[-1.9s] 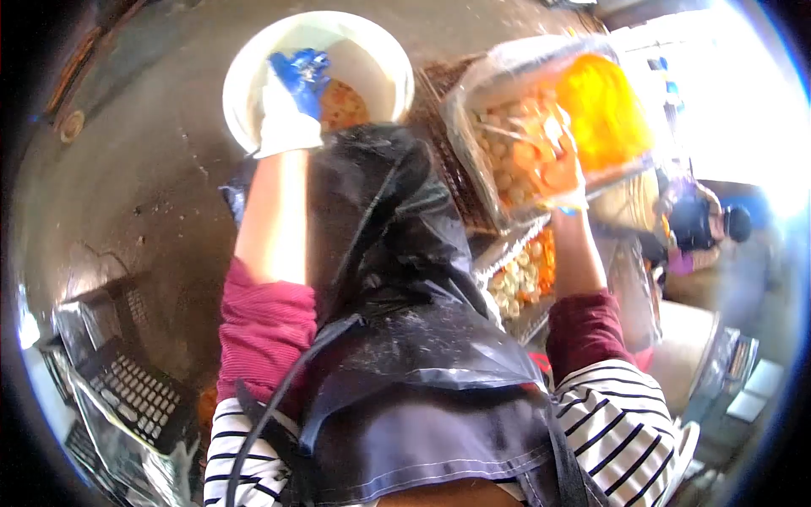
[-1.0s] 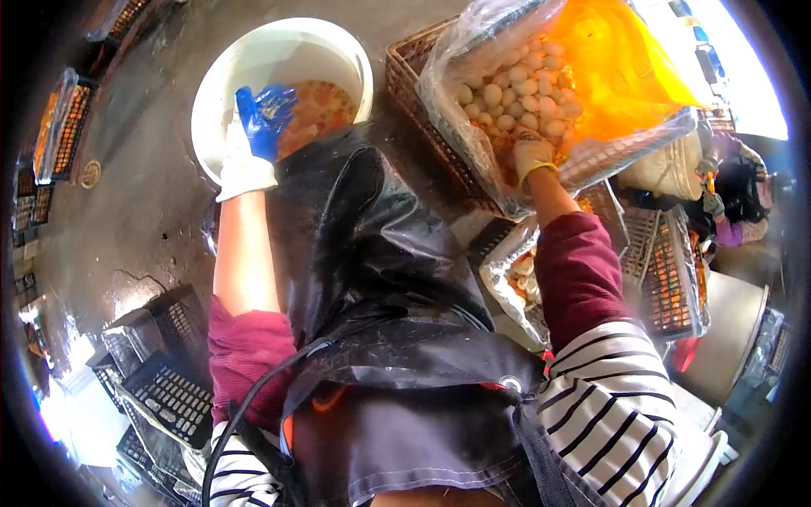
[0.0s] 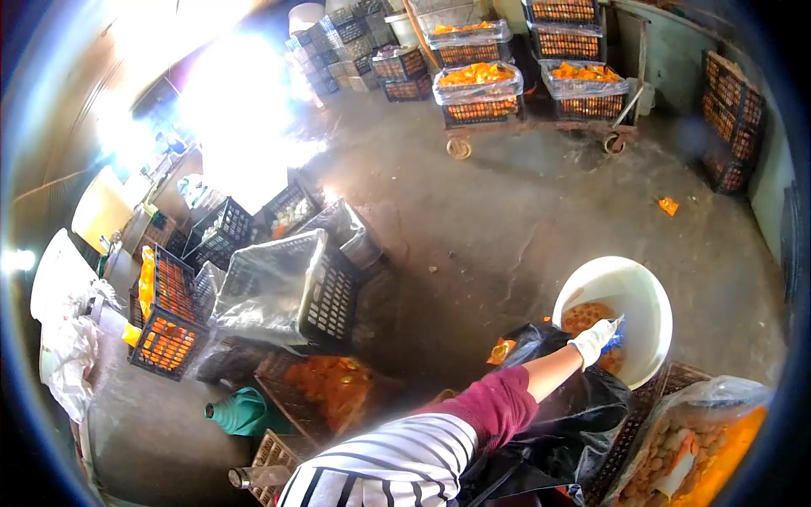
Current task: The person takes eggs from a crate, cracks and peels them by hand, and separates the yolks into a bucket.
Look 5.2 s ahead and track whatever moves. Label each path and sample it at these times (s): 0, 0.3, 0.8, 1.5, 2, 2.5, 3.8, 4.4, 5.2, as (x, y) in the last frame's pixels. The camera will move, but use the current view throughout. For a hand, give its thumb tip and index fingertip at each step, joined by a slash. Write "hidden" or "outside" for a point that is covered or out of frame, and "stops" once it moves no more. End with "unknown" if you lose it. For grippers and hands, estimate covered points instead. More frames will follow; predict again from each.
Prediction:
pale egg: hidden (659, 367) (638, 320) (621, 299) (638, 314) (671, 398) hidden hidden hidden
left hand: (619, 325)/(628, 326) (639, 342)/(649, 336) (637, 308)/(641, 308) (623, 291)/(629, 284) (639, 310)/(645, 303) (619, 281)/(634, 287) (633, 314)/(637, 321) (631, 318)/(637, 321) (629, 326)/(637, 323)
right hand: (681, 437)/(675, 436) (667, 355)/(660, 359) (643, 310)/(638, 319) (633, 306)/(627, 298) (643, 303)/(642, 295) (694, 387)/(680, 378) (639, 310)/(636, 304) (690, 457)/(688, 446) (641, 329)/(647, 317)

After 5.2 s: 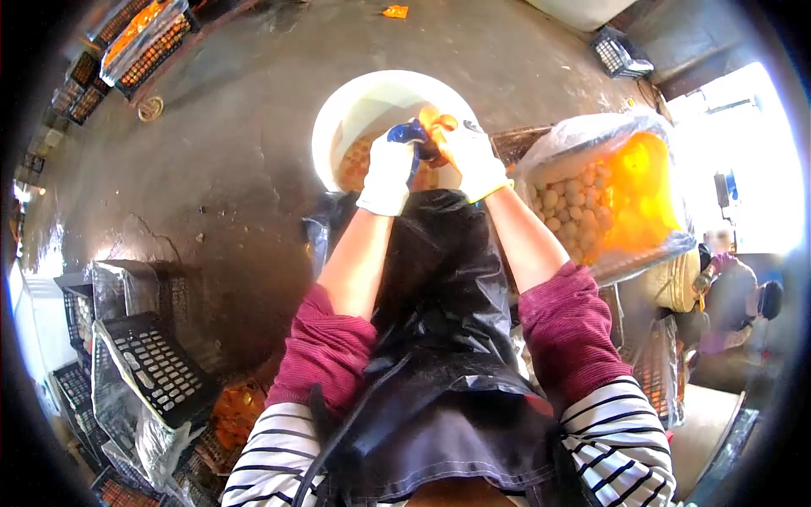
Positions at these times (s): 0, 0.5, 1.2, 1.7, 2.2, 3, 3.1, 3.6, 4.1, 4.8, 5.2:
pale egg: (424, 137) (413, 126) (417, 122) hidden hidden hidden hidden hidden hidden hidden hidden
pale egg: hidden hidden hidden hidden hidden (534, 172) (505, 145) (450, 130) (531, 200) hidden hidden
left hand: (417, 138)/(425, 130) (408, 121)/(414, 109) (402, 107)/(424, 110) (371, 116)/(388, 114) (415, 151)/(414, 150) (435, 157)/(425, 157) (435, 157)/(427, 152) (419, 136)/(422, 134) (398, 124)/(412, 129) (393, 138)/(410, 137) (439, 142)/(439, 141)
right hand: (435, 132)/(433, 116) (432, 125)/(423, 110) (427, 138)/(422, 128) (604, 262)/(603, 248) (593, 262)/(594, 261) (541, 159)/(529, 162) (513, 132)/(499, 134) (458, 122)/(452, 124) (541, 198)/(528, 194) (585, 251)/(588, 244) (568, 262)/(565, 245)

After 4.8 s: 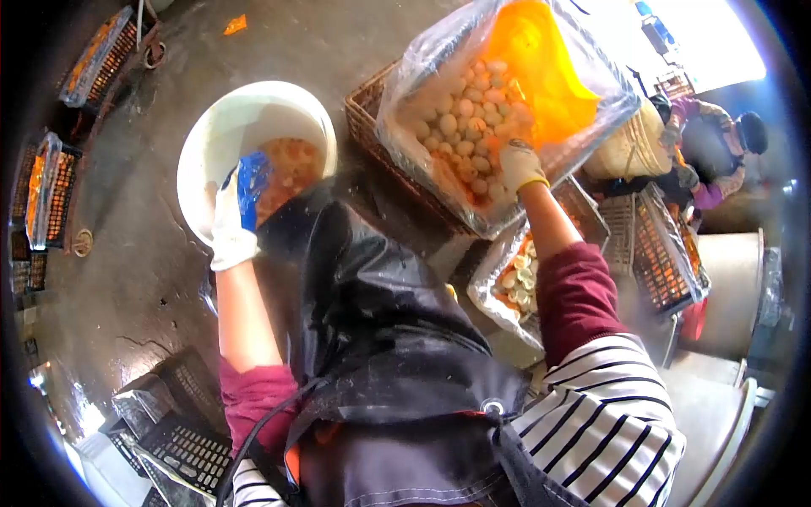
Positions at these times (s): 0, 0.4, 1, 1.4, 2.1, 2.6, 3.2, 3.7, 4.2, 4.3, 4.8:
pale egg: hidden (479, 156) (314, 107) (244, 155) (241, 160) (238, 157) (405, 160) hidden hidden hidden hidden
pale egg: hidden hidden hidden hidden hidden hidden hidden hidden (437, 138) (450, 139) (317, 115)
left hand: (233, 172)/(251, 158) (259, 155)/(268, 149) (256, 165)/(262, 152) (247, 155)/(241, 142) (222, 168)/(238, 164) (227, 161)/(242, 155) (213, 169)/(224, 161) (240, 163)/(253, 153) (245, 155)/(257, 151) (249, 157)/(264, 151) (235, 169)/(245, 157)
right hand: (507, 164)/(508, 153) (496, 183)/(485, 164) (306, 104)/(319, 102) (247, 153)/(240, 141) (228, 139)/(240, 120) (214, 148)/(231, 139) (409, 145)/(403, 146) (498, 184)/(501, 185) (448, 151)/(450, 146) (453, 146)/(457, 144) (319, 114)/(317, 120)

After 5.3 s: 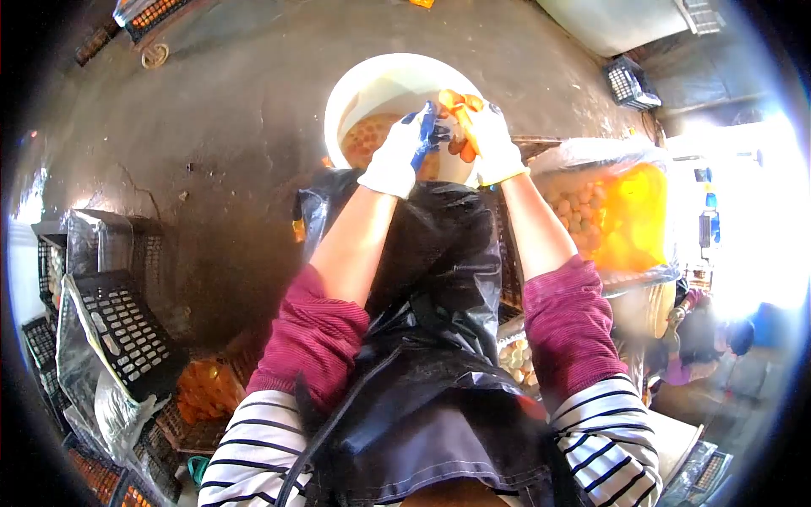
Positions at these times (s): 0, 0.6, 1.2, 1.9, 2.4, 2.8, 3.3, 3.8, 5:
pale egg: hidden hidden (549, 208) (519, 128) (466, 124) (453, 116) (447, 111) (476, 109) hidden
left hand: (429, 111)/(434, 117) (438, 117)/(445, 121) (446, 126)/(449, 126) (444, 135)/(447, 132) (439, 129)/(443, 128) (424, 111)/(430, 113) (420, 107)/(432, 111) (438, 117)/(446, 118) (429, 112)/(432, 108)
right hand: (454, 107)/(449, 109) (554, 360)/(561, 356) (545, 223)/(548, 210) (523, 122)/(519, 118) (464, 110)/(465, 119) (447, 113)/(454, 113) (451, 109)/(455, 100) (487, 96)/(479, 95) (596, 276)/(591, 263)

